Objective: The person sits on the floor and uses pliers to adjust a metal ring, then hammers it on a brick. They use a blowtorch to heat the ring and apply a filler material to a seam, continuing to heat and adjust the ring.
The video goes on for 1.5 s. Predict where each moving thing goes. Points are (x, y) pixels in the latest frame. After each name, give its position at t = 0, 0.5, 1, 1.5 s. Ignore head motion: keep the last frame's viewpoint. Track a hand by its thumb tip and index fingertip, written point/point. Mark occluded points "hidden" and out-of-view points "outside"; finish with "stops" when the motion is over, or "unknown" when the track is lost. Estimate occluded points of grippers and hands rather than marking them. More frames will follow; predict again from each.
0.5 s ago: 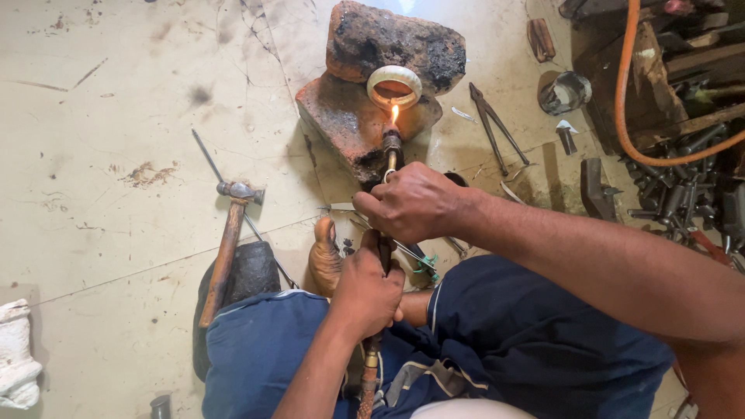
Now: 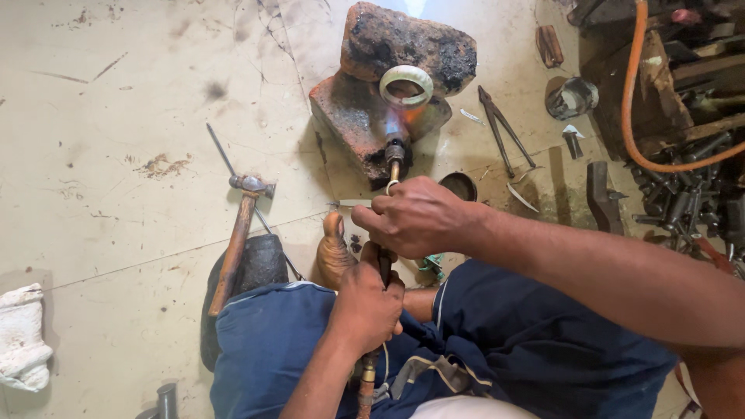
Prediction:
brass gas blowtorch: (385, 242) (399, 241) (378, 248) (361, 258)
left hand: (396, 276)/(394, 262) (410, 267)/(404, 247) (389, 274)/(387, 254) (377, 282)/(375, 264)
right hand: (373, 233)/(372, 216) (391, 231)/(393, 196) (433, 210)/(437, 185) (408, 248)/(411, 244)

